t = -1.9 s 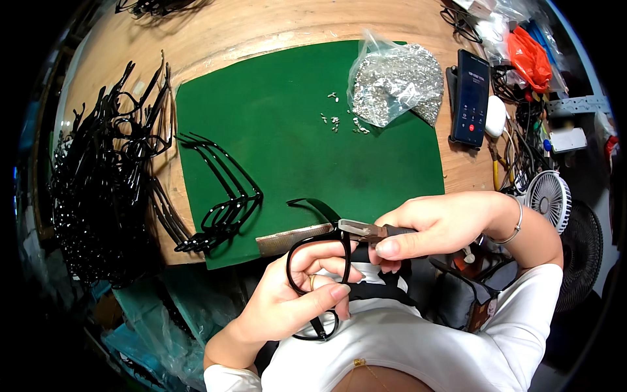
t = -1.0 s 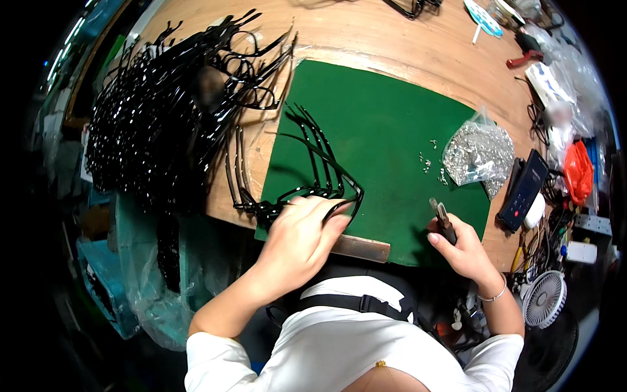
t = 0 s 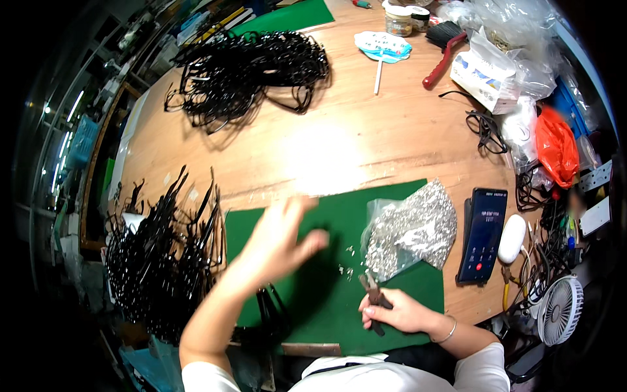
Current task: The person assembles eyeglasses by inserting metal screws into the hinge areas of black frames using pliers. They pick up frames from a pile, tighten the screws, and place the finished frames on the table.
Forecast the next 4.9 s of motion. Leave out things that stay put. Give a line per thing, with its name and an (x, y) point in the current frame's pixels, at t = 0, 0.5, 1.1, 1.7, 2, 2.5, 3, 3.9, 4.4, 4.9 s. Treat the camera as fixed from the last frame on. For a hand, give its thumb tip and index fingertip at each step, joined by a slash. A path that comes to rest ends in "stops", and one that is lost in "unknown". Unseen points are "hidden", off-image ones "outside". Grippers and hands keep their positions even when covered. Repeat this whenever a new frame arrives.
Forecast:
metal pliers with dark handles: (375, 296) (375, 305) (342, 342) (352, 328) (341, 293) (359, 287) (356, 292) (350, 337) (371, 293) (360, 291)
black eyeglass frame: hidden hidden (302, 229) (272, 263) (245, 349) (273, 343) (263, 343) (293, 318) (245, 325) (273, 332)
left hand: (319, 236)/(308, 198) (291, 100)/(274, 76) (267, 226)/(264, 211) (214, 271)/(239, 273) outside/(227, 332) outside/(256, 344) outside/(243, 341) (337, 362)/(280, 324) (297, 374)/(227, 320) (323, 383)/(253, 334)
right hand: (366, 309)/(364, 311) (367, 317)/(359, 317) (349, 346)/(349, 334) (355, 338)/(357, 328) (359, 301)/(358, 285) (370, 298)/(374, 292) (369, 304)/(369, 295) (330, 359)/(335, 354) (379, 305)/(381, 297) (372, 304)/(375, 296)

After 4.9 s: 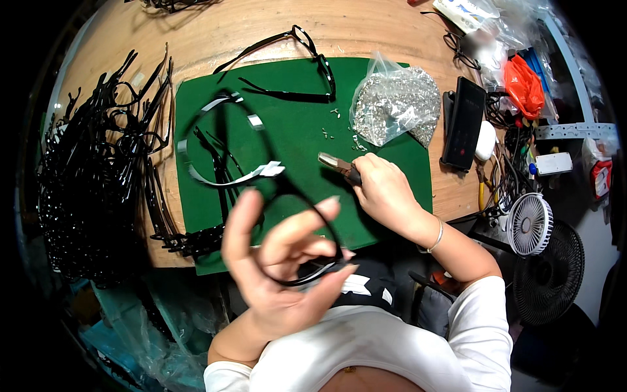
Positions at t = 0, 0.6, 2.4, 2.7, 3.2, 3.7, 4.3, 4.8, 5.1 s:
metal pliers with dark handles: (343, 168) (393, 190) (397, 230) (376, 268) (361, 267) (368, 261) (288, 171) (292, 169) (351, 155)
black eyeglass frame: (269, 181) (294, 172) (299, 194) (306, 191) (305, 190) (306, 182) (140, 252) (135, 280) (232, 330)
left hand: (347, 270)/(236, 188) (353, 239)/(289, 185) (349, 288)/(283, 194) (346, 288)/(282, 192) (339, 277)/(287, 195) (344, 275)/(284, 185) (212, 390)/(106, 249) (213, 352)/(114, 246) (151, 320)/(215, 339)
right hand: (357, 183)/(361, 173) (359, 228)/(362, 222) (381, 272)/(375, 256) (377, 297)/(373, 279) (365, 286)/(382, 264) (368, 288)/(371, 272) (302, 190)/(301, 176) (318, 175)/(314, 169) (363, 175)/(365, 163)

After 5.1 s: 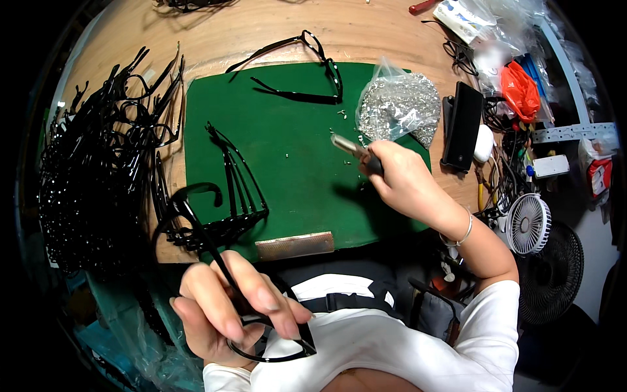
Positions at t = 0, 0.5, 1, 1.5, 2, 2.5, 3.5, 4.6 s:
metal pliers with dark handles: (361, 154) (275, 153) (372, 184) (373, 186) (374, 181) (380, 189) (377, 189) (378, 254)
black eyeglass frame: (250, 309) (264, 273) (352, 253) (332, 250) (330, 247) (332, 250) (339, 265) (330, 281)
left hand: (162, 296)/(231, 319) (269, 288)/(305, 295) (361, 283)/(364, 238) (351, 280)/(338, 229) (350, 278)/(334, 225) (355, 278)/(336, 230) (358, 286)/(348, 231) (343, 299)/(350, 257)
right hand: (371, 173)/(374, 162) (305, 159)/(300, 151) (382, 198)/(384, 184) (385, 200)/(385, 188) (380, 197)/(384, 190) (367, 209)/(369, 202) (359, 223)/(361, 229) (378, 275)/(388, 261)

